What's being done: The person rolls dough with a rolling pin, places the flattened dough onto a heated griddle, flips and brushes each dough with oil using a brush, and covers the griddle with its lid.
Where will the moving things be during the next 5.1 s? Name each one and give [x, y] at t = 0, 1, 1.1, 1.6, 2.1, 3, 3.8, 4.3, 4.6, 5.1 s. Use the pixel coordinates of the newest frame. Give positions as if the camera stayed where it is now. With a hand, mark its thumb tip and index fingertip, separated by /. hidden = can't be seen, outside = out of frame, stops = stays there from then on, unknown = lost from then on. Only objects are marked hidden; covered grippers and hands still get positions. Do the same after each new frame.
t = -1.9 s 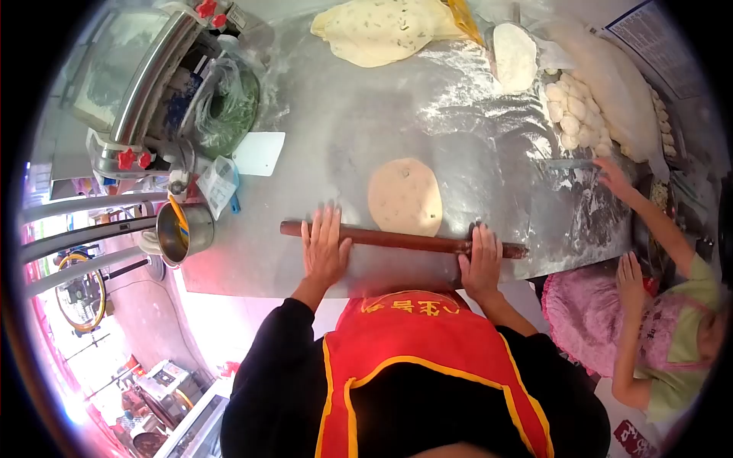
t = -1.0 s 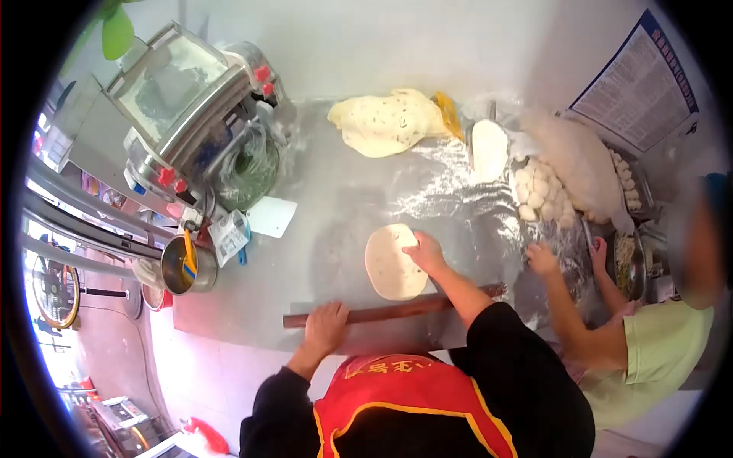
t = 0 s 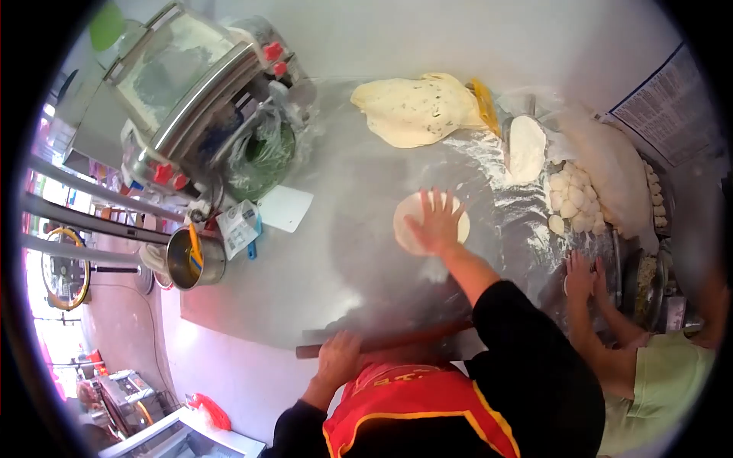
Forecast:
long wooden rolling pin: [399, 340] [384, 229] [388, 251] [395, 289] [364, 296] [415, 303] [458, 252] [493, 265] [504, 266] [505, 266]
flat round scallion dough: [431, 223] [403, 248] [403, 248] [403, 248] [403, 248] [403, 248] [407, 249] [408, 253] [438, 248] [398, 188]
left hand: [360, 354]/[360, 340] [331, 193]/[317, 170] [336, 240]/[320, 215] [345, 306]/[335, 283] [323, 354]/[313, 339] [365, 369]/[355, 359] [375, 233]/[360, 214] [397, 236]/[402, 232] [465, 239]/[462, 234] [380, 204]/[381, 201]
right hand: [409, 219]/[426, 190] [441, 185]/[448, 162] [444, 225]/[451, 201] [456, 286]/[463, 263] [387, 258]/[381, 234] [431, 287]/[427, 266] [478, 332]/[488, 326] [480, 345]/[491, 341] [484, 345]/[491, 340] [487, 348]/[496, 342]

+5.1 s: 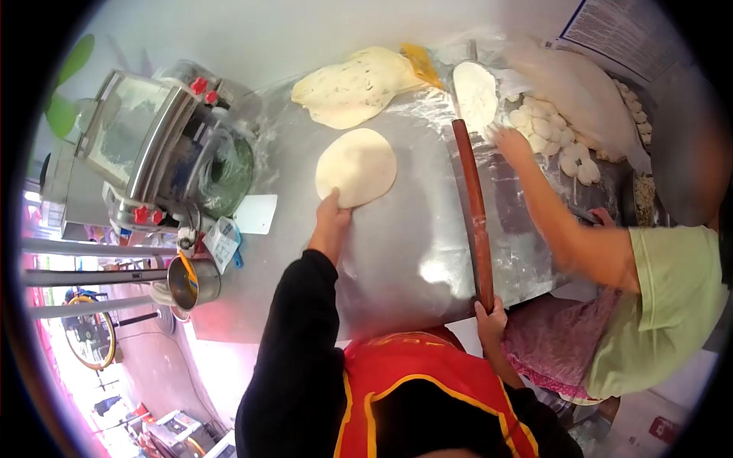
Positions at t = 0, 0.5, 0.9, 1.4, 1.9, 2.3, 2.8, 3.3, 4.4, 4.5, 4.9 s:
long wooden rolling pin: [478, 215] [392, 241] [374, 253] [362, 202] [379, 274] [377, 257] [373, 301] [377, 325] [383, 207] [380, 234] [380, 252]
flat round scallion dough: [356, 167] [370, 241] [370, 241] [370, 241] [370, 241] [370, 241] [372, 237] [336, 263] [382, 236] stops
left hand: [335, 187]/[339, 183] [384, 302]/[390, 302] [310, 276]/[294, 259] [289, 184]/[275, 169] [313, 269]/[298, 250] [312, 247]/[295, 228] [339, 329]/[331, 323] [345, 346]/[341, 342] [328, 174]/[310, 155] [325, 228]/[308, 207] [313, 232]/[298, 214]
right hand: [478, 303]/[488, 296] [448, 282]/[451, 271] [429, 254]/[430, 233] [387, 148]/[392, 123] [411, 245]/[413, 218] [407, 228]/[409, 202] [353, 210]/[358, 197] [294, 261]/[289, 252] [435, 178]/[440, 157] [433, 232]/[438, 208] [430, 233]/[435, 211]

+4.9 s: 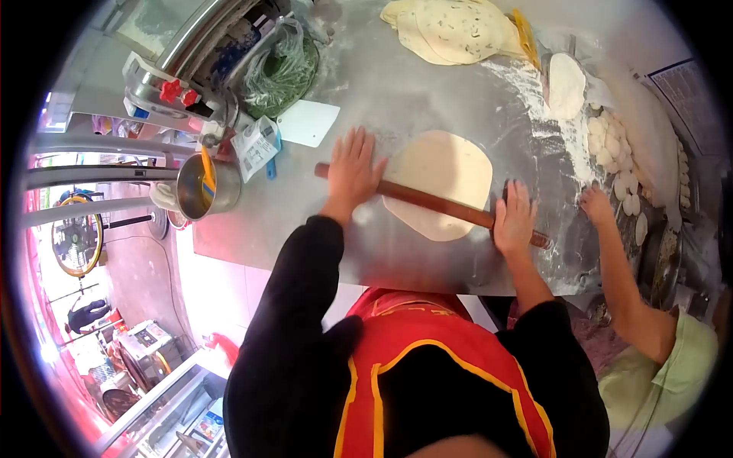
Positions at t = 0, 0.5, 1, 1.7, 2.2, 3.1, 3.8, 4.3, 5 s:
long wooden rolling pin: [433, 203] [422, 237] [369, 198] [443, 244] [333, 131] [284, 135] stops
flat round scallion dough: [436, 185] [436, 185] [436, 185] [436, 185] [433, 183] [428, 158] [438, 156] stops
flat round scallion dough: [448, 32] [448, 32] [448, 32] [448, 32] [448, 32] [448, 32] [448, 32] [449, 30] [499, 26]
left hand: [380, 159]/[368, 134] [342, 259]/[339, 243] [312, 287]/[296, 280] [383, 310]/[373, 298] [306, 223]/[292, 215] [378, 180]/[397, 170] [403, 37]/[391, 43] [425, 22]/[417, 30] [515, 50]/[516, 42]
right hand: [499, 201]/[512, 181] [487, 247]/[488, 226] [344, 136]/[341, 110] [480, 230]/[487, 203] [468, 166]/[479, 164] [475, 217]/[477, 206] [482, 94]/[479, 87] [487, 61]/[481, 58] [495, 18]/[483, 14]

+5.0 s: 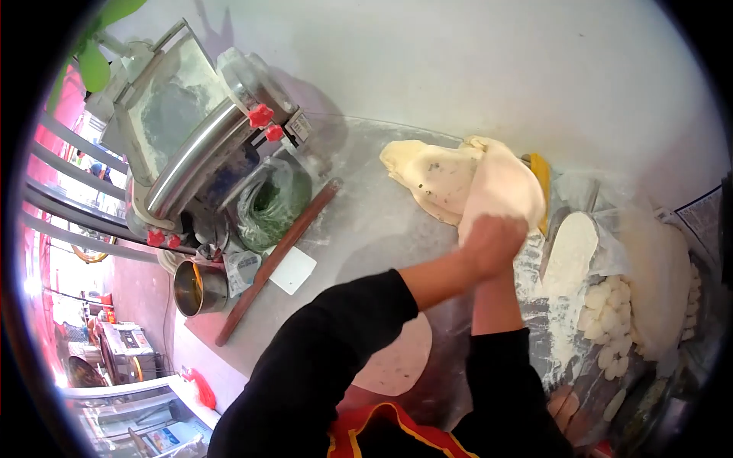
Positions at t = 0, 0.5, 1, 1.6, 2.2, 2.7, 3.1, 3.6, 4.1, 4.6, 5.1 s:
flat round scallion dough: [502, 195] [520, 263] [369, 346] [382, 351] [382, 351] [382, 351] hidden hidden hidden hidden hidden
flat round scallion dough: [441, 183] [441, 183] [441, 183] [454, 187] [502, 171] [444, 384] [344, 371] [349, 378] [415, 383] [392, 384] [229, 444]
left hand: [506, 240]/[510, 229] [365, 278]/[365, 266] [329, 269]/[328, 257] [426, 180]/[423, 179] [509, 211]/[510, 207] [325, 309]/[323, 292] [328, 341]/[318, 325] [340, 346]/[337, 333] [420, 407]/[419, 398] [294, 379]/[292, 365] [196, 303]/[199, 305]
right hand: [496, 188]/[485, 179] [496, 234]/[498, 215] [359, 356]/[353, 332] [470, 273]/[478, 249] [493, 173]/[491, 162] [460, 325]/[461, 294] [383, 380]/[388, 363] [396, 400]/[410, 386] [432, 360]/[430, 347] [421, 398]/[419, 386] [250, 425]/[245, 413]

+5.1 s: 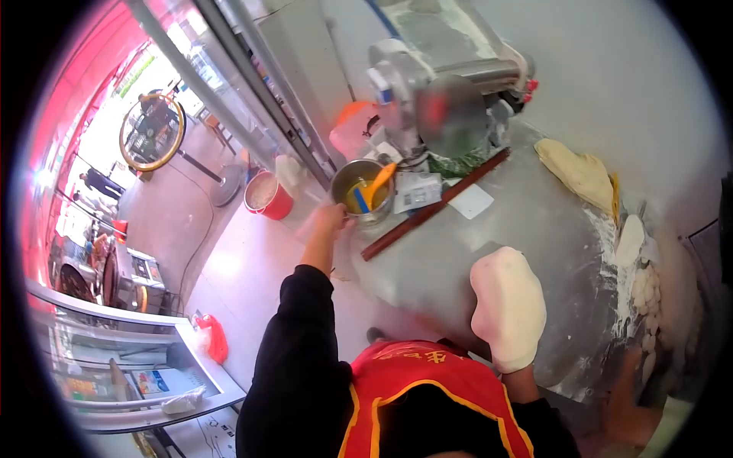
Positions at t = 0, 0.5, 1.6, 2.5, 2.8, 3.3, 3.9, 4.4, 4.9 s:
metal oil pot with brush: [362, 190] [261, 242] [132, 286] [107, 268] [109, 273] [107, 273] [94, 273] stops
flat round scallion dough: [508, 307] [255, 284] [107, 220] [93, 227] [88, 241] [86, 261] [97, 285] stops
left hand: [350, 208]/[349, 212] [244, 253]/[250, 258] [138, 303]/[140, 302] [112, 278]/[113, 278] [113, 283]/[115, 283] [110, 281]/[111, 281] [101, 282]/[101, 284] [107, 286]/[106, 289] [107, 291]/[108, 292]
right hand: [498, 299]/[495, 286] [276, 273]/[273, 264] [120, 224]/[120, 226] [100, 227]/[100, 229] [94, 242]/[94, 244] [91, 266]/[92, 268] [105, 282]/[104, 285] stops

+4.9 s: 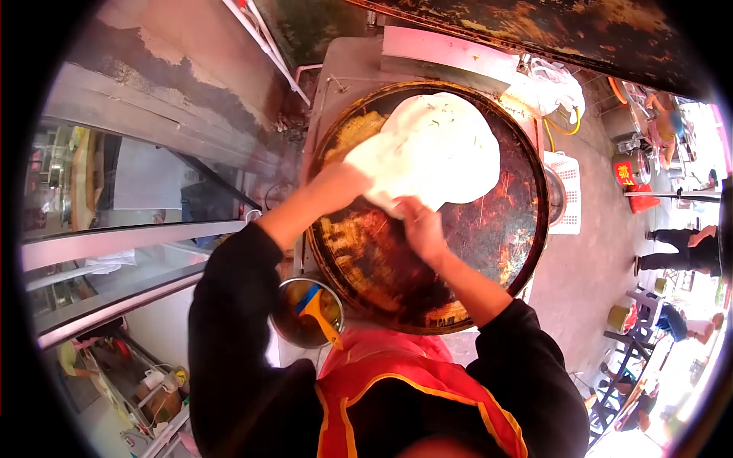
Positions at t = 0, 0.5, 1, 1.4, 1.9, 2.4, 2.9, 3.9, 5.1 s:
flat round scallion dough: hidden hidden hidden [409, 135] [409, 135] [409, 135] [451, 139] [433, 134] [433, 134]
flat round scallion dough: [451, 143] [451, 143] [455, 165] [437, 272] [453, 272] [453, 272] [453, 272] [453, 272] [435, 295]
flat round scallion dough: [395, 168] [367, 217] [385, 204] [385, 204] [385, 204] [385, 204] [385, 204] [386, 211] [366, 216]
flat round scallion dough: hidden hidden [445, 113] [445, 113] [459, 150] [526, 195] [596, 224] [512, 209] [505, 221]
left hand: [360, 186]/[363, 186] [394, 197]/[396, 185] [399, 140]/[415, 130] [413, 297]/[424, 282] [428, 134]/[413, 119] [529, 234]/[526, 228] [464, 155]/[459, 124] [434, 221]/[437, 191] [258, 301]/[244, 282]
right hand: [404, 207]/[398, 201] [446, 191]/[439, 175] [482, 137]/[479, 140] [471, 297]/[466, 291] [484, 213]/[483, 200] [499, 178]/[501, 174] [577, 195]/[580, 190] [494, 207]/[507, 183] [426, 275]/[443, 247]

